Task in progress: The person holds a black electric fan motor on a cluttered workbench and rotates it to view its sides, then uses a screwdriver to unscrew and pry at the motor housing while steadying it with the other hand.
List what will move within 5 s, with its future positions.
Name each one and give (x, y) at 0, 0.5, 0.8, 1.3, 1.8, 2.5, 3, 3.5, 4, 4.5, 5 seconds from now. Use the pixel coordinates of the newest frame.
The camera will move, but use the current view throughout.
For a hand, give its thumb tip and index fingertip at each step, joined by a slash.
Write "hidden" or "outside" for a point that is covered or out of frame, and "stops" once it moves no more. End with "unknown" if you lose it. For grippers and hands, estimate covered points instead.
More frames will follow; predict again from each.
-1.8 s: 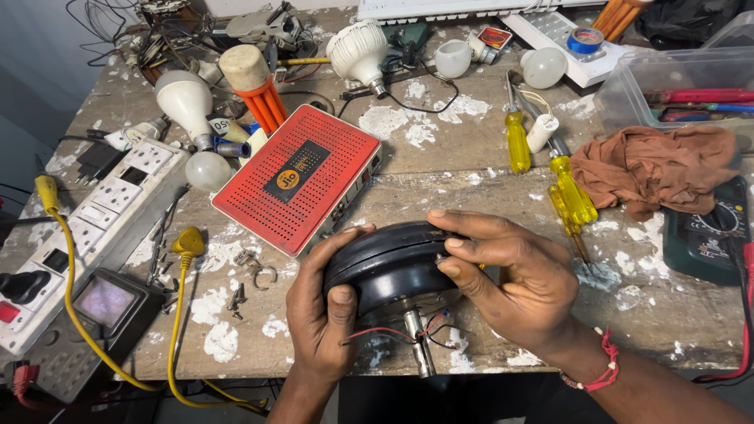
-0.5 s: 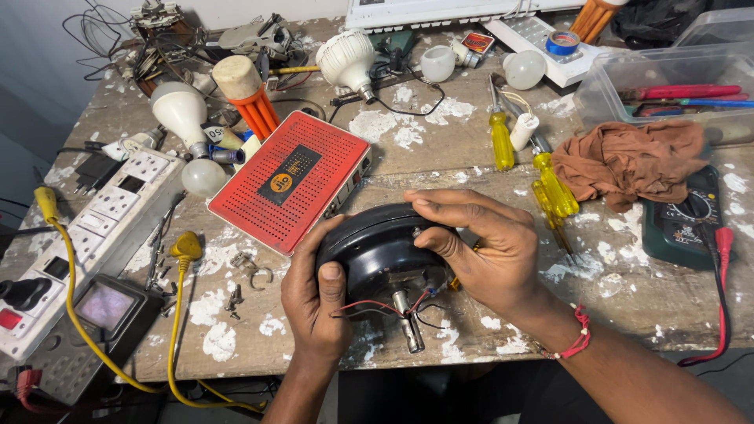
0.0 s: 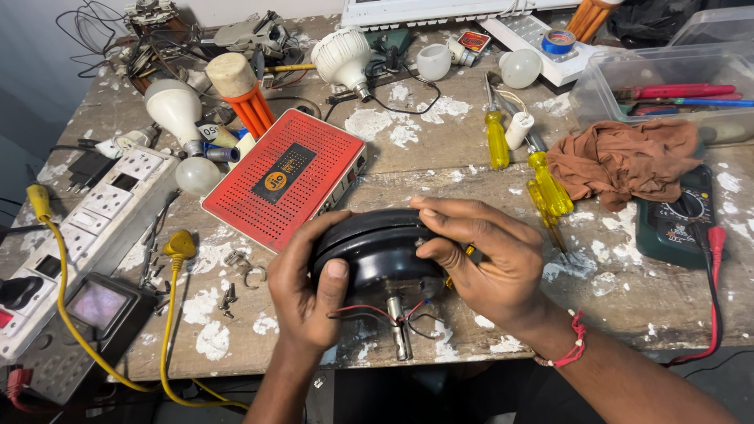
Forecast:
black electric fan motor: (377, 259) (383, 255) (380, 252) (385, 251) (386, 254) (387, 245) (385, 244) (385, 246) (379, 246) (375, 256) (376, 255)
left hand: (340, 258)/(343, 214) (391, 260)/(375, 199) (379, 247)/(360, 223) (378, 245)/(370, 227) (383, 250)/(378, 232) (385, 234)/(372, 201) (389, 232)/(362, 206) (381, 229)/(364, 206) (366, 226)/(348, 208) stops
right hand: (415, 249)/(423, 217) (413, 263)/(424, 220) (408, 259)/(422, 217) (411, 258)/(422, 216) (418, 265)/(428, 223) (424, 239)/(429, 206) (416, 239)/(423, 209) (417, 233)/(423, 211) (402, 233)/(407, 203) (404, 241)/(404, 223) (394, 235)/(404, 220)

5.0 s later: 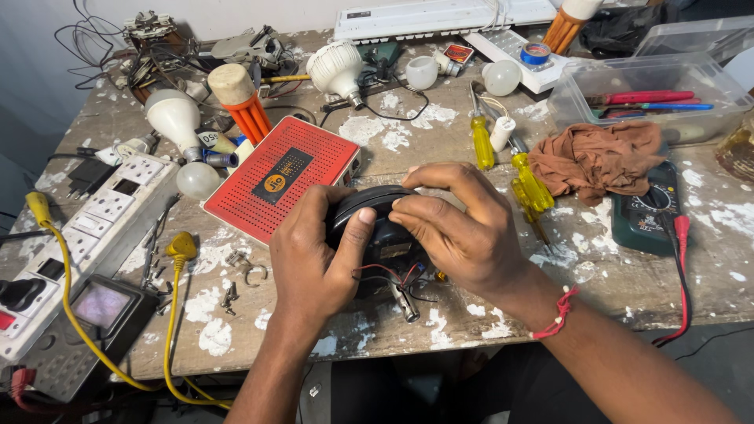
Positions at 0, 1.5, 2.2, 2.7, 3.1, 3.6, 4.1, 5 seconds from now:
black electric fan motor: (377, 238) (377, 225) (379, 233) (381, 231) (388, 234) (394, 234) (385, 227) (393, 242)
large yellow-handled flathead screwdriver: (521, 161) (521, 161) (521, 161) (521, 161) (521, 161) (521, 161) (525, 174) (532, 231)
left hand: (368, 210)/(349, 202) (360, 189)/(341, 190) (358, 190)/(338, 195) (361, 190)/(339, 194) (367, 188)/(346, 192) (375, 188)/(351, 191) (365, 183)/(346, 187) (372, 196)/(351, 198)
right hand: (393, 219)/(402, 204) (379, 200)/(400, 175) (410, 179)/(404, 169) (461, 156)/(470, 138) (550, 203)/(561, 198) (519, 170)/(532, 160) (548, 201)/(562, 188) (596, 264)/(584, 241)

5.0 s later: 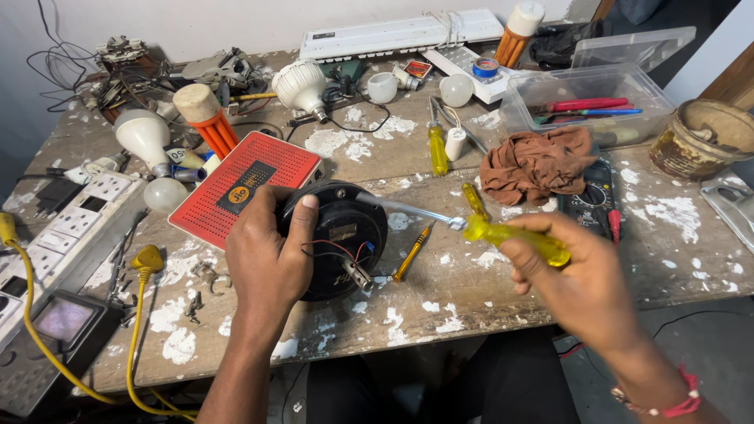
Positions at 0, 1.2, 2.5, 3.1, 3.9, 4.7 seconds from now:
large yellow-handled flathead screwdriver: (474, 228) (455, 225) (445, 250) (446, 244) (451, 249) (459, 247)
left hand: (309, 198)/(293, 202) (318, 201)/(296, 202) (320, 210)/(297, 215) (318, 213)/(295, 219) (316, 219)/(292, 221) (325, 217)/(300, 220)
right hand: (511, 252)/(506, 232) (480, 255)/(494, 216) (487, 289)/(472, 255) (466, 294)/(471, 250) (464, 275)/(471, 252) (468, 285)/(469, 242)

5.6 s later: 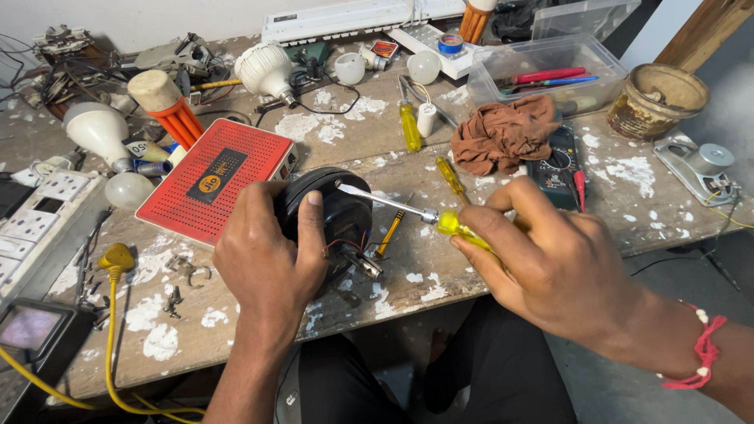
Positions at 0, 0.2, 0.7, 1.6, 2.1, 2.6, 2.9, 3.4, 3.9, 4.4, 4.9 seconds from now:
black electric fan motor: (323, 226) (320, 229) (322, 228) (328, 225) (331, 222) (340, 222) (345, 223) (344, 223) (341, 213) (338, 204) (323, 201)
large yellow-handled flathead screwdriver: (447, 223) (441, 231) (446, 222) (447, 232) (450, 225) (464, 218) (465, 227) (470, 217) (463, 193) (453, 169) (421, 165)
left hand: (312, 194)/(284, 197) (309, 193)/(281, 196) (308, 195)/(281, 197) (315, 195)/(287, 200) (318, 192)/(292, 194) (326, 191)/(300, 193) (334, 193)/(307, 191) (330, 190)/(302, 191) (332, 170)/(300, 174) (328, 155)/(295, 166) (302, 149)/(278, 164)
right hand: (460, 252)/(468, 218) (452, 249)/(464, 228) (458, 241)/(464, 219) (458, 244)/(461, 224) (456, 246)/(458, 233) (472, 235)/(475, 215) (469, 253)/(468, 225) (474, 223)/(474, 206) (462, 213)/(464, 175) (477, 184)/(456, 157) (436, 194)/(420, 155)

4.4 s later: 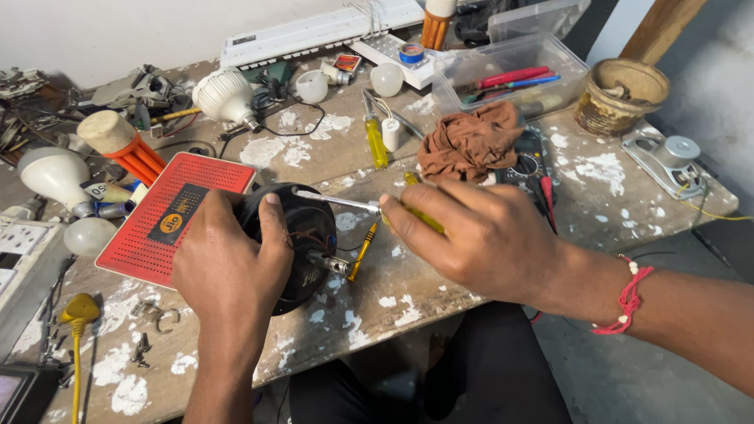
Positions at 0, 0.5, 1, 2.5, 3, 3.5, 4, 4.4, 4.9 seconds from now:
black electric fan motor: (286, 246) (271, 244) (264, 243) (257, 191) (252, 195) (258, 195) (250, 194) (262, 193) (255, 198)
large yellow-handled flathead screwdriver: (389, 211) (363, 204) (362, 198) (353, 157) (313, 149) (328, 155) (308, 157) (323, 156) (337, 168)
left hand: (269, 199)/(238, 211) (243, 194)/(222, 210) (236, 195)/(220, 209) (231, 163)/(216, 160) (215, 166)/(206, 164) (223, 165)/(209, 162) (213, 169)/(199, 164) (228, 168)/(211, 162) (223, 174)/(207, 170)
right hand: (416, 223)/(389, 199) (380, 233)/(361, 193) (374, 219)/(364, 183) (360, 168)/(368, 162) (357, 154)/(333, 134) (340, 174)/(348, 148) (354, 176)/(311, 141) (327, 175)/(313, 143) (328, 187)/(327, 161)

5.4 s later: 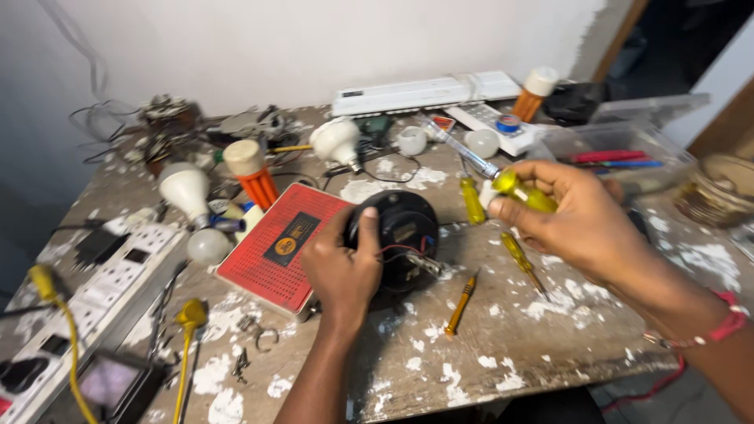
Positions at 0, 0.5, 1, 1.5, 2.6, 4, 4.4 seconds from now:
black electric fan motor: (395, 239) (417, 246) (421, 238) (432, 220) (416, 224) (402, 245) (388, 251)
large yellow-handled flathead screwdriver: (504, 181) (450, 200) (462, 196) (478, 176) (461, 181) (461, 233) hidden
left hand: (366, 213)/(354, 210) (410, 235)/(398, 213) (419, 223)/(395, 192) (430, 254)/(391, 199) (410, 215)/(391, 189) (368, 208)/(369, 207) (358, 216)/(356, 212)
right hand: (491, 212)/(488, 182) (452, 226)/(438, 201) (463, 220)/(453, 195) (475, 187)/(463, 178) (454, 197)/(450, 181) (467, 239)/(469, 216) (382, 218)/(383, 196)

